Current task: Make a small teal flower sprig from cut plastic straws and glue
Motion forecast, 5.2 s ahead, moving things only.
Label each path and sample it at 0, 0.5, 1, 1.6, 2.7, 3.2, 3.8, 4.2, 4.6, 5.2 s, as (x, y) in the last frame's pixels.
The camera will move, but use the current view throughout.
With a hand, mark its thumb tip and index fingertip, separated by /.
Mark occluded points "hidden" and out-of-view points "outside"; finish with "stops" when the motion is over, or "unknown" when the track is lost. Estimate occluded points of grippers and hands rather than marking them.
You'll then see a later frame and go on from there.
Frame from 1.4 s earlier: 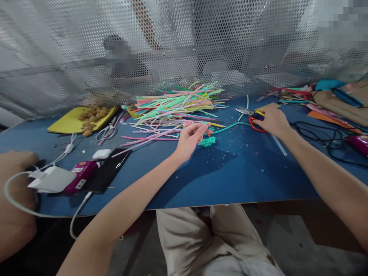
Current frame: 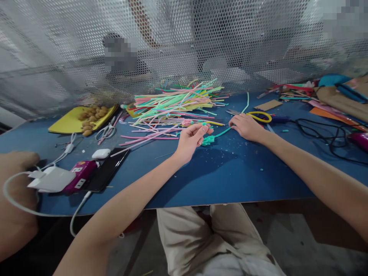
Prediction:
long teal straw bunch: (228, 130) (226, 116) (248, 84) (263, 94) (247, 105) (266, 100) (249, 110) (244, 104) (250, 97) (251, 108)
left hand: (208, 126)/(210, 129) (208, 127)/(209, 129) (218, 135)/(216, 139) (220, 138)/(217, 143) (220, 142)/(219, 144) (221, 142)/(221, 145) (222, 143)/(219, 149) (222, 144)/(220, 151) (225, 147)/(221, 150) (223, 145)/(222, 141)
right hand: (231, 127)/(231, 128) (238, 116)/(236, 117) (230, 119)/(229, 118) (234, 121)/(237, 118) (225, 132)/(224, 126) (223, 134)/(222, 131) (219, 141)/(219, 143) (219, 142)/(220, 145) (222, 134)/(222, 139) (220, 140)/(219, 144)

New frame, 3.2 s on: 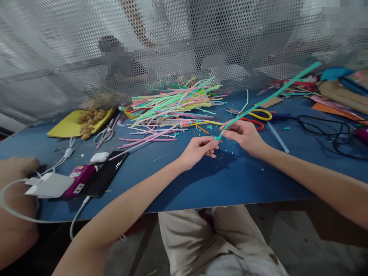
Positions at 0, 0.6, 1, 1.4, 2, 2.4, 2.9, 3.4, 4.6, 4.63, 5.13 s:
long teal straw bunch: (265, 100) (249, 111) (244, 104) (250, 96) (253, 107) (263, 112) (235, 107) (222, 95) (220, 93) (221, 93) (211, 95)
left hand: (220, 143)/(220, 145) (221, 144)/(218, 150) (221, 145)/(219, 152) (224, 148)/(221, 151) (222, 146)/(221, 142) (221, 143)/(217, 143) (222, 143)/(210, 140) (224, 149)/(219, 138) (215, 136)/(217, 138) (215, 136)/(217, 138) (212, 135)/(214, 137)
right hand: (222, 135)/(221, 131) (218, 142)/(219, 144) (218, 143)/(219, 146) (221, 134)/(221, 140) (219, 140)/(219, 145) (218, 139)/(219, 141) (217, 141)/(220, 145) (215, 142)/(217, 142) (250, 122)/(253, 105) (250, 122)/(254, 107) (252, 118)/(251, 108)

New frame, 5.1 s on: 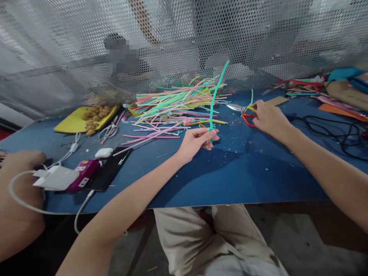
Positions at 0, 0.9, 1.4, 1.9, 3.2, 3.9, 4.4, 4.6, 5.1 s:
scissors with red and yellow handles: (246, 112) (239, 136) (237, 140) (236, 141) (245, 122) stops
long teal straw bunch: (216, 92) (233, 101) (239, 96) (218, 97) (231, 110) stops
left hand: (216, 132)/(217, 135) (220, 137)/(217, 145) (219, 138)/(219, 141) (221, 140)/(221, 144) (221, 144)/(217, 149) (226, 147)/(224, 133) (222, 144)/(225, 141) (222, 145)/(223, 141) (222, 146)/(224, 136)
right hand: (257, 117)/(255, 107) (235, 147)/(244, 140) (233, 153)/(240, 146) (229, 151)/(244, 145) (222, 145)/(219, 141) (222, 142)/(223, 143) (222, 144)/(220, 143) (222, 143)/(223, 146) (222, 143)/(222, 147)

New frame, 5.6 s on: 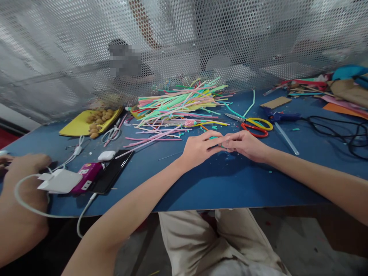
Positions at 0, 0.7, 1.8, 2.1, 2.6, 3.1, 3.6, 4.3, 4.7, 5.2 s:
teal flower sprig: (212, 139) hidden (211, 142) (211, 140) (214, 140) (215, 161) stops
blue hot glue gun: (278, 116) (278, 116) (274, 114) (280, 106) (293, 88) (249, 123) (243, 131) (242, 126) (231, 133) (234, 131)
left hand: (224, 149)/(227, 139) (223, 147)/(228, 135) (206, 148)/(201, 143) (204, 143)/(201, 141) (205, 137)/(205, 139) (208, 141)/(206, 144) (211, 143)/(204, 146) (216, 141)/(212, 142) (225, 147)/(218, 146) (218, 144)/(217, 146)
right hand: (222, 145)/(223, 150) (222, 146)/(221, 147) (275, 118)/(273, 112) unknown

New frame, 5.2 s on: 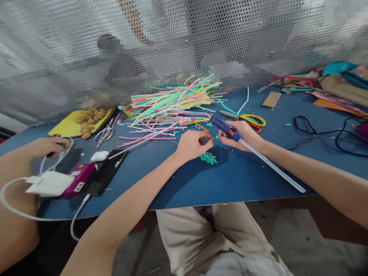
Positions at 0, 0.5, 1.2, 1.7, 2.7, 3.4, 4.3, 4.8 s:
blue hot glue gun: (227, 128) (229, 123) (230, 122) (230, 124) (244, 121) (243, 122) (246, 118) (246, 120)
short teal straw piece: hidden hidden hidden (217, 135) (207, 130) (210, 129) stops
left hand: (212, 141)/(211, 143) (213, 140)/(213, 142) (213, 134)/(211, 136) (217, 136)/(216, 135) (207, 128)/(204, 130) (209, 129)/(206, 131) stops
right hand: (222, 140)/(223, 138) (219, 139)/(227, 136) (218, 139)/(229, 135) (219, 141)/(231, 136) (250, 122)/(240, 136) (246, 122)/(242, 137) (247, 118)/(246, 134) (245, 121)/(246, 137)

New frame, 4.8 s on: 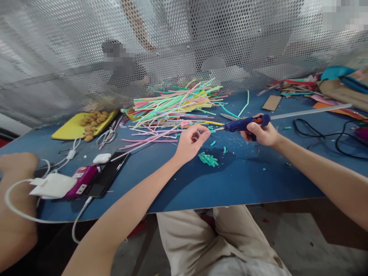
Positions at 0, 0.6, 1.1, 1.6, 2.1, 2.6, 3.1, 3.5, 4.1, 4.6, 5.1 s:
teal flower sprig: (208, 159) (208, 159) (208, 159) (208, 159) (208, 159) (208, 159) (208, 159) (208, 159) (210, 162) (212, 160) (216, 143)
blue hot glue gun: (247, 124) (260, 98) (265, 118) stops
short teal straw piece: (213, 132) (215, 134) (220, 146) (221, 144) (221, 146) (224, 144) (230, 131) stops
left hand: (211, 134)/(207, 136) (211, 135)/(211, 135) (215, 143)/(218, 143) (217, 144)/(218, 143) (218, 145)/(218, 144) (216, 144)/(213, 142) (203, 135)/(208, 133) (195, 132)/(200, 132) (207, 162)/(205, 158) (207, 168)/(203, 159) (206, 142)/(206, 141)
right hand: (246, 124)/(247, 139) (253, 109)/(262, 106) (252, 110)/(249, 108) (221, 144)/(220, 137) (221, 147)/(218, 138) (223, 144)/(220, 142) (231, 129)/(230, 129) (232, 129)/(231, 131) (234, 128)/(231, 130) (233, 129)/(231, 130) (234, 128)/(234, 129)

